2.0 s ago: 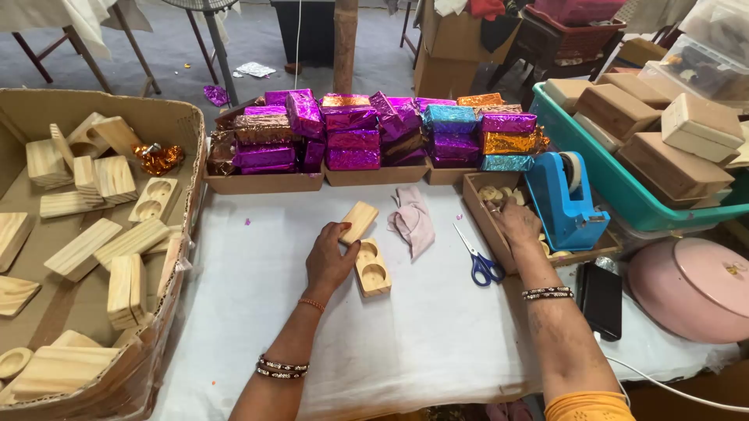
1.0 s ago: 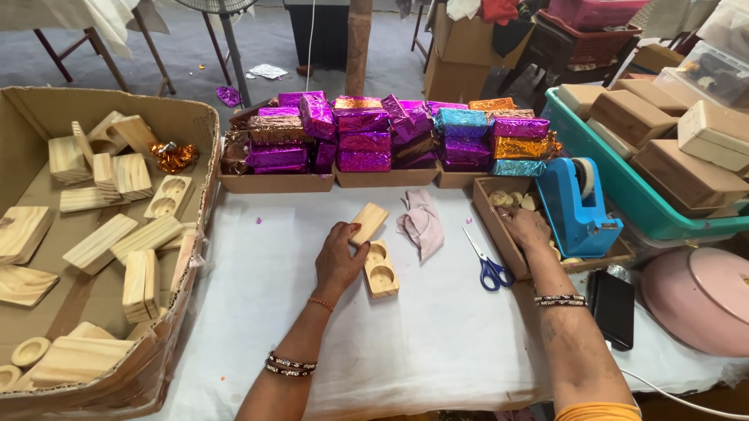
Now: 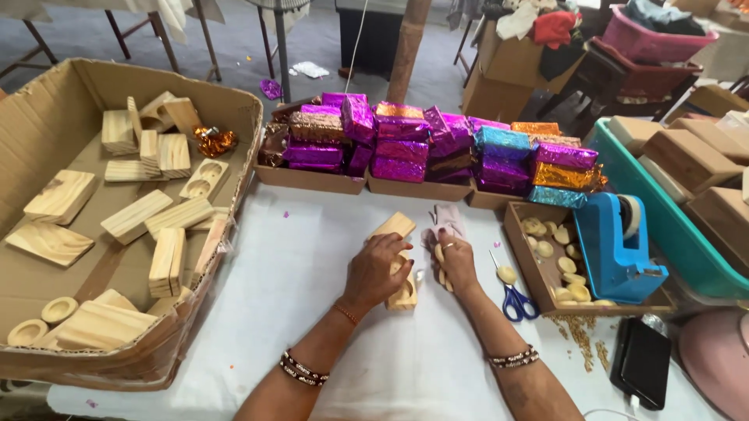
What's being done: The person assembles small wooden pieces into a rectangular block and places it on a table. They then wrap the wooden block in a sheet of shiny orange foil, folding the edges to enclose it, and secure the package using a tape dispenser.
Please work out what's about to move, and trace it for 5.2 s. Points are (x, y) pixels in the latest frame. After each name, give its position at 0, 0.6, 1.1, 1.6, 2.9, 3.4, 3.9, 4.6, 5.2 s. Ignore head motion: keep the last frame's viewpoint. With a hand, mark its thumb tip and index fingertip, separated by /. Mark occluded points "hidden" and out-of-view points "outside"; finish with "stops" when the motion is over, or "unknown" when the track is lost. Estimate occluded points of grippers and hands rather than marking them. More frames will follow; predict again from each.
small round wooden cup: (440, 251) (423, 262) (419, 260) (413, 246) hidden (396, 264) stops
small round wooden cup: hidden hidden hidden hidden (434, 242) (427, 240) (424, 254) (420, 271) (403, 254)
left hand: (407, 263)/(408, 248) (419, 284)/(418, 251) (417, 271)/(413, 264) (409, 256)/(405, 252) (407, 259)/(406, 246) (386, 240)/(381, 223) (386, 246)/(378, 226) (391, 252)/(380, 230) (419, 265)/(405, 241)
right hand: (443, 231)/(437, 253) (433, 241)/(419, 240) (428, 249)/(423, 243) (414, 261)/(424, 243) (430, 248)/(440, 234) (422, 247)/(435, 231) (402, 272)/(404, 260) (417, 282)/(421, 263) (418, 252)/(416, 256)

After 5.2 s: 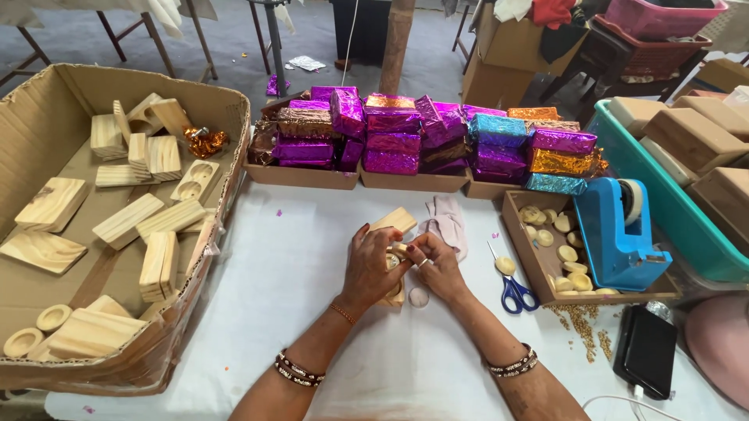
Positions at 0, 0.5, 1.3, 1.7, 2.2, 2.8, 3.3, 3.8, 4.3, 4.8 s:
flat wooden lid: (393, 222) (393, 222) (393, 222) (393, 222) (393, 222) (393, 227) (398, 230) (401, 231) stops
small round wooden cup: (398, 249) (386, 248) (388, 245) (389, 244) (388, 263) (388, 287) stops
left hand: (413, 260)/(397, 236) (392, 251)/(385, 233) (393, 249)/(386, 234) (395, 250)/(388, 235) (407, 278)/(405, 272) (376, 237)/(372, 228) (382, 250)/(371, 217) (384, 252)/(378, 222) stops
right hand: (412, 247)/(410, 251) (419, 244)/(421, 240) (397, 271)/(393, 257) (400, 271)/(396, 257) (412, 256)/(411, 249) (410, 257)/(406, 248) (402, 270)/(393, 256) (403, 274)/(394, 264) (406, 269)/(402, 262) (440, 236)/(439, 233)

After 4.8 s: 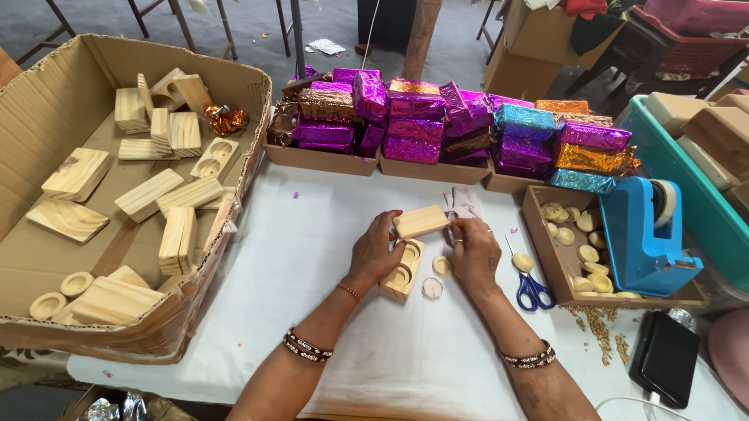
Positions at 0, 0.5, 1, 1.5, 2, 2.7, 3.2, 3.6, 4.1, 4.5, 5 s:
flat wooden lid: (421, 222) (421, 222) (427, 219) (439, 213) (419, 211) (400, 223) (421, 237) (419, 232) (416, 234) (415, 238) (419, 243)
wooden block with two round holes: (403, 269) (403, 269) (402, 265) (406, 252) (396, 233) (398, 238) (422, 246) (420, 242) (417, 243) (418, 248) (421, 253)
small round wooden cup: (410, 253) (411, 253) (410, 250) (415, 238) hidden hidden hidden hidden hidden hidden hidden
small round wooden cup: (398, 277) (398, 277) (394, 274) (398, 262) (395, 244) hidden hidden hidden hidden hidden hidden
pale pink cloth: (466, 206) (466, 206) (466, 206) (466, 206) (466, 206) (466, 206) (488, 219) (482, 219) (482, 219) (502, 209) (505, 212)
left hand: (402, 244)/(399, 214) (402, 242)/(398, 209) (406, 239)/(403, 197) (408, 228)/(401, 212) (387, 217)/(390, 206) (403, 231)/(389, 200) (418, 257)/(418, 221) (420, 252)/(418, 210) (413, 253)/(404, 213) (413, 240)/(398, 210) (422, 262)/(416, 235)
right hand: (457, 228)/(456, 225) (450, 229)/(453, 216) (432, 239)/(446, 205) (440, 230)/(462, 207) (428, 241)/(441, 220) (425, 250)/(419, 235) (459, 226)/(456, 222) (428, 240)/(433, 217) (437, 234)/(439, 215) (478, 220)/(503, 199) (461, 228)/(469, 216)

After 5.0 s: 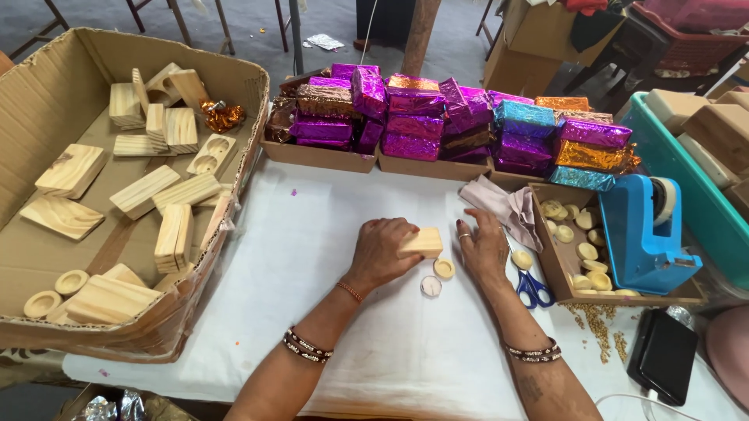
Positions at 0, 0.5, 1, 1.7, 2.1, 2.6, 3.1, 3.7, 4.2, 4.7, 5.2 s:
flat wooden lid: (418, 240) (404, 230) stops
wooden block with two round holes: (420, 250) (404, 242) stops
small round wooden cup: (444, 268) (444, 268) (433, 253) (418, 232) (430, 249) (434, 259) (426, 258) (435, 258) (449, 253) stops
tealight candle: (431, 287) (431, 287) (420, 272) (406, 250) (414, 275) (361, 354) (361, 354) (361, 354) (361, 354) (360, 346) (359, 342)
left hand: (421, 258)/(415, 232) (444, 270)/(445, 251) (440, 288)/(445, 272) (406, 222)/(422, 216) (417, 228)/(441, 238) (442, 268)/(446, 251) (422, 245)/(426, 222) (430, 240)/(424, 214) (374, 361)/(369, 327) (369, 353)/(364, 343) (366, 353)/(362, 342)
right hand: (460, 225)/(467, 213) (465, 222)/(465, 224) (450, 223)/(449, 225) (439, 235)/(447, 243) (457, 220)/(459, 232) (444, 230)/(444, 232) (434, 243)/(438, 226) (427, 246)/(441, 238) (437, 236)/(454, 237) stops

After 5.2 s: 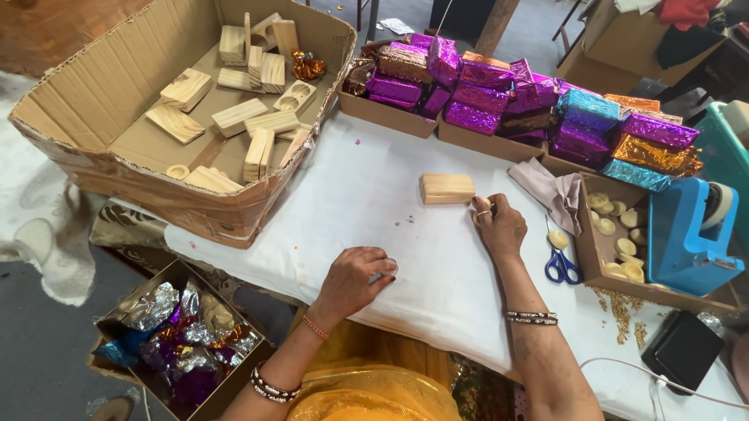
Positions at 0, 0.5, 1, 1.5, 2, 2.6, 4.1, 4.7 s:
small round wooden cup: (481, 206) (481, 207) (546, 207) (531, 215) (538, 212) (521, 213) (529, 212) hidden
tealight candle: (387, 268) (378, 260) (363, 246) (347, 231) stops
left hand: (391, 280)/(390, 270) (382, 269)/(382, 253) (363, 250)/(358, 227) (371, 257)/(371, 247) (371, 258)/(370, 250) stops
right hand: (474, 200)/(488, 208) (474, 201)/(486, 209) (540, 203)/(553, 210) (527, 212)/(541, 217) (533, 211)/(547, 219) (518, 220)/(526, 215) (546, 220)/(547, 219) (516, 216)/(525, 204)

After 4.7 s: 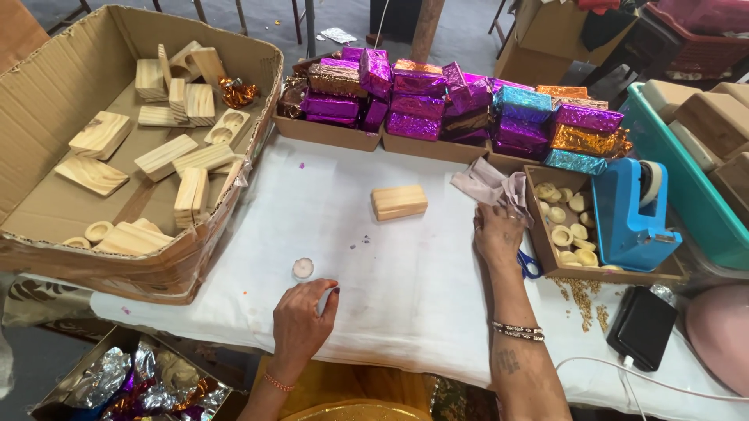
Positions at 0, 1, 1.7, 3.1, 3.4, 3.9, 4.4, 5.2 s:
flat wooden lid: (399, 198) (399, 198) (399, 198) (399, 198) (399, 198) (399, 198) (381, 204) (456, 203)
wooden block with two round holes: (400, 210) (400, 210) (400, 210) (400, 210) (400, 210) (400, 210) (377, 216) (452, 214)
shiny orange foil sheet: hidden hidden hidden hidden (185, 344) (117, 337) (247, 335) (361, 185)
left hand: (334, 291)/(332, 283) (339, 288)/(337, 283) (219, 336)/(218, 329) (213, 365)/(211, 361) (183, 353)/(184, 335) (91, 357)/(82, 351) (284, 350)/(286, 344) (406, 207)/(410, 204)
right hand: (474, 216)/(481, 203) (439, 220)/(447, 207) (472, 214)/(475, 212) (469, 205)/(472, 204) (470, 206)/(472, 204) (459, 210)/(462, 211) (387, 211)/(396, 186) (454, 214)/(472, 189)

